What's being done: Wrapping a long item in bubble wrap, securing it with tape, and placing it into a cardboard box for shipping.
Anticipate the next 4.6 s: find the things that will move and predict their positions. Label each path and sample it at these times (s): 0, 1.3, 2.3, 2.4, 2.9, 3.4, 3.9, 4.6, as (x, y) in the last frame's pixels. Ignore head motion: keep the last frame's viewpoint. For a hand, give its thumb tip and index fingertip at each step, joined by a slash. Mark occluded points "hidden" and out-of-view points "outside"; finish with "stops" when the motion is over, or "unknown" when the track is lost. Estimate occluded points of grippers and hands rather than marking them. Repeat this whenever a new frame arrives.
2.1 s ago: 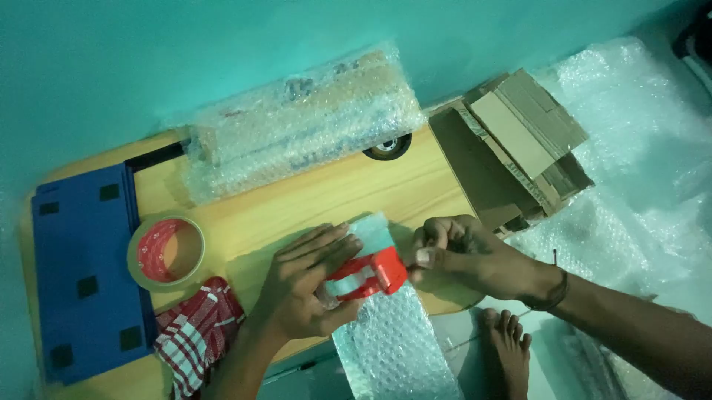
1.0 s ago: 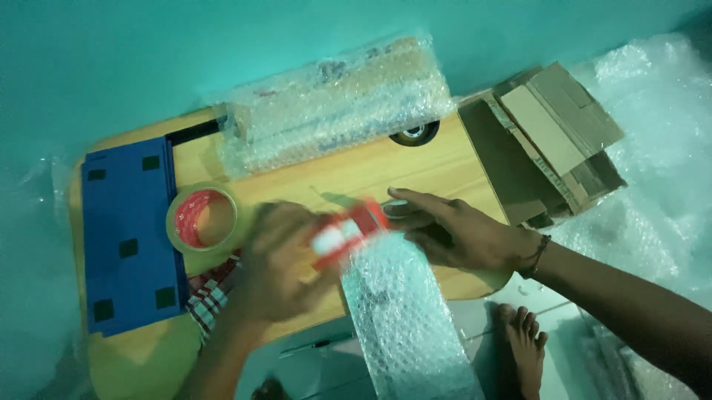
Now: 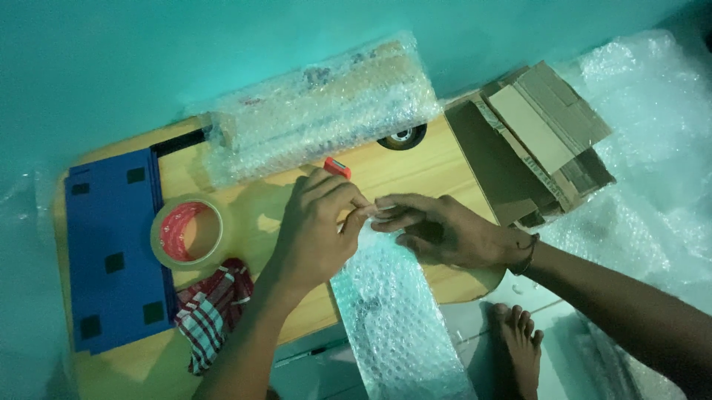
red tape dispenser: (335, 170) (335, 170) (335, 170) (335, 170) (335, 170) (335, 170) (335, 170) (359, 209)
flat white bubble-wrapped package: (396, 322) (384, 315) (380, 314) (380, 314) (379, 315) (376, 313) stops
left hand: (370, 204)/(363, 213) (325, 285)/(352, 248) (335, 250)/(346, 229) (342, 252)/(348, 239) (347, 252)/(356, 248) (329, 300)/(345, 254) (312, 224)/(294, 179) (335, 231)/(353, 192)
right hand: (405, 246)/(376, 199) (387, 259)/(350, 225) (387, 250)/(358, 222) (386, 250)/(357, 222) (375, 244)/(361, 221) (392, 255)/(360, 217) (409, 244)/(392, 218) (382, 239)/(372, 209)

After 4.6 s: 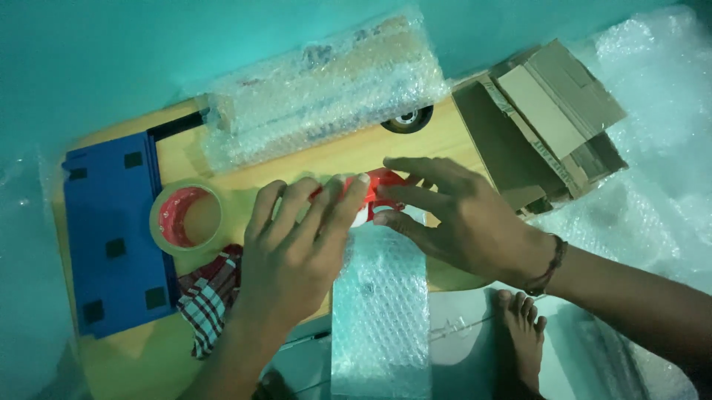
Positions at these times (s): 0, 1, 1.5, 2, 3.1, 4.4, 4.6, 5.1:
red tape dispenser: (367, 193) (344, 214) (343, 214) (343, 214) (301, 192) (312, 190) stops
small strip of clear tape: hidden hidden hidden hidden (433, 223) (406, 205) (406, 211) (425, 199)
left hand: (341, 216)/(361, 175) (315, 236)/(321, 171) (305, 232)/(324, 171) (303, 231)/(323, 169) (295, 223)/(277, 164) (401, 204)/(397, 203) (395, 215)/(404, 184) (410, 204)/(404, 208)
right hand: (390, 225)/(380, 193) (407, 245)/(430, 243) (413, 244)/(432, 240) (411, 245)/(438, 242) (451, 237)/(458, 236) (421, 236)/(410, 212) (425, 242)/(414, 223) (448, 213)/(431, 188)

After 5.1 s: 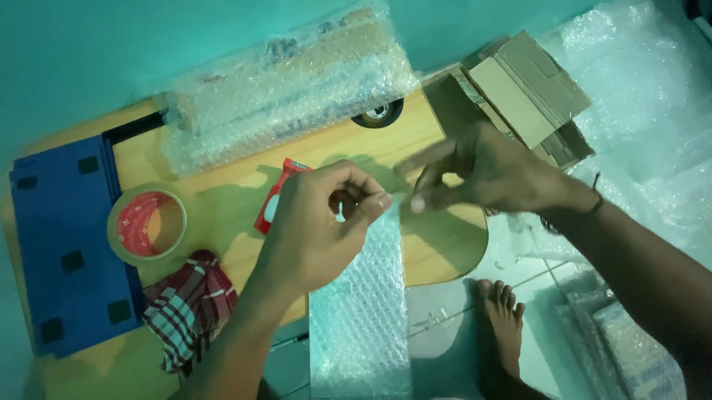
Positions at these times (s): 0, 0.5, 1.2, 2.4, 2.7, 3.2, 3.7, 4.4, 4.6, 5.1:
flat white bubble-wrapped package: (358, 306) (358, 306) (358, 306) (384, 306) (385, 305) (382, 305) (360, 299) stops
small strip of clear tape: (400, 198) (416, 222) hidden (396, 223) (396, 223) (394, 226) hidden hidden hidden hidden
left hand: (385, 205)/(379, 209) (406, 230)/(392, 205) (352, 222)/(356, 220) (398, 230)/(396, 226) (396, 229)/(394, 226) (394, 235)/(388, 225) (378, 232)/(374, 191) (377, 246)/(389, 237) (367, 258)/(384, 235) (382, 279)/(373, 246)
right hand: (424, 210)/(406, 186) (439, 233)/(442, 226) (403, 208)/(386, 166) (413, 242)/(405, 219) (420, 227)/(402, 207) (413, 237)/(392, 207) (398, 232)/(392, 206) (406, 252)/(390, 209) (412, 257)/(392, 211) (382, 230)/(389, 190)

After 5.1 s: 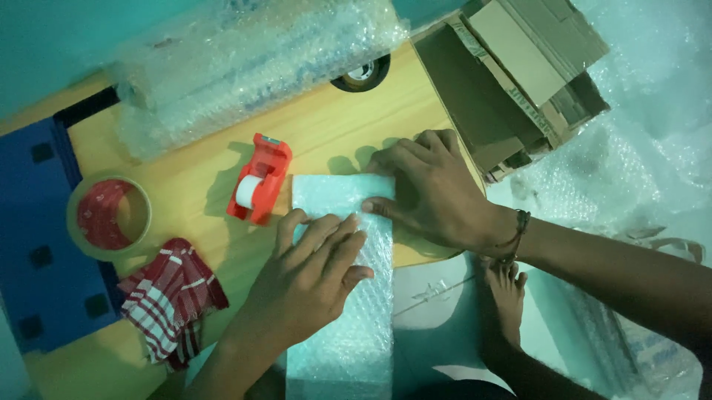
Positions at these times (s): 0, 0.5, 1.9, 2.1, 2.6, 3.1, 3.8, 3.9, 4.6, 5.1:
flat white bubble-wrapped package: (350, 293) (339, 294) (381, 204) (374, 209) (338, 162) (354, 228) (339, 316) (339, 313) (341, 290) (363, 280)
left hand: (369, 267)/(359, 232) (305, 269)/(292, 264) (355, 304)/(360, 294) (359, 327)/(359, 311) (268, 253)/(275, 231) (235, 257)/(237, 246) (243, 293)/(286, 218) (272, 278)/(291, 250) (299, 253)/(313, 214) (320, 227)/(338, 200)
right hand: (370, 213)/(376, 169) (361, 217)/(364, 176) (456, 156)/(459, 124) (464, 138)/(458, 122) (478, 156)/(503, 114) (590, 44)/(424, 114) (366, 243)/(376, 253) (366, 242)/(381, 253) (395, 223)/(342, 208) (426, 206)/(374, 190)

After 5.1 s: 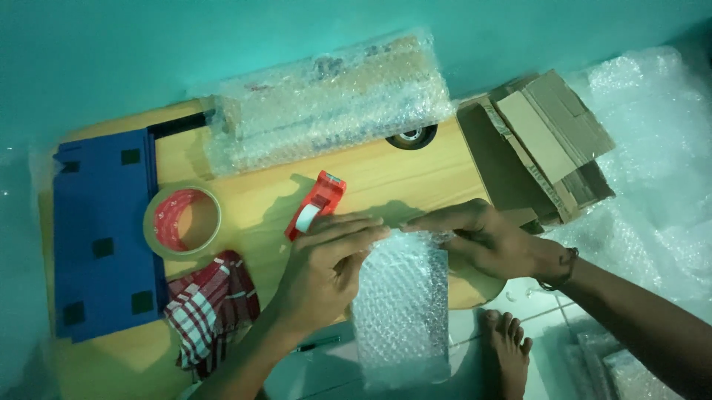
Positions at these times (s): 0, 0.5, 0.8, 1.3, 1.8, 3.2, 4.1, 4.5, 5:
red tape dispenser: (315, 207) (315, 207) (315, 207) (315, 207) (315, 207) (402, 249) (410, 274) stops
flat white bubble-wrapped package: (400, 306) (414, 327) (419, 330) (416, 331) (416, 331) (413, 339) (421, 328) stops
left hand: (364, 253)/(386, 230) (361, 259)/(381, 242) (364, 271)/(380, 244) (360, 277)/(373, 254) (374, 296)/(370, 256) (403, 276)/(389, 238) (393, 299)/(391, 254) (389, 297)/(394, 256) (388, 292)/(392, 259)
right hand: (454, 247)/(411, 227) (427, 259)/(399, 237) (431, 269)/(398, 236) (426, 271)/(402, 237) (428, 275)/(395, 248) (436, 285)/(410, 269) (444, 246)/(423, 237) (429, 314)/(428, 274) (443, 289)/(437, 278)

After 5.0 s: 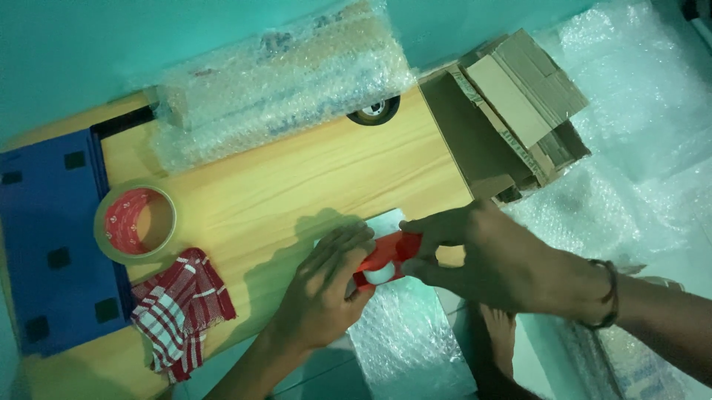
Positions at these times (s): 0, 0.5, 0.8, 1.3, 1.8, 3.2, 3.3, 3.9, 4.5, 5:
red tape dispenser: (386, 259) (387, 256) (387, 255) (387, 256) (388, 258) (385, 263) (388, 264) (316, 178) (318, 177) (322, 175)
left hand: (370, 280)/(370, 247) (373, 282)/(366, 243) (373, 282)/(367, 240) (373, 284)/(365, 239) (373, 284)/(368, 239) (367, 286)/(366, 246) (368, 285)/(370, 245) (321, 206)/(295, 182) (369, 198)/(366, 198) (344, 193)/(332, 197)
right hand: (423, 275)/(416, 263) (464, 264)/(471, 253) (444, 268)/(477, 264) (443, 261)/(468, 255) (441, 257)/(464, 248) (418, 218)/(405, 143) (422, 229)/(385, 154) (411, 242)/(381, 182) (413, 246)/(378, 198) (414, 247)/(385, 184)

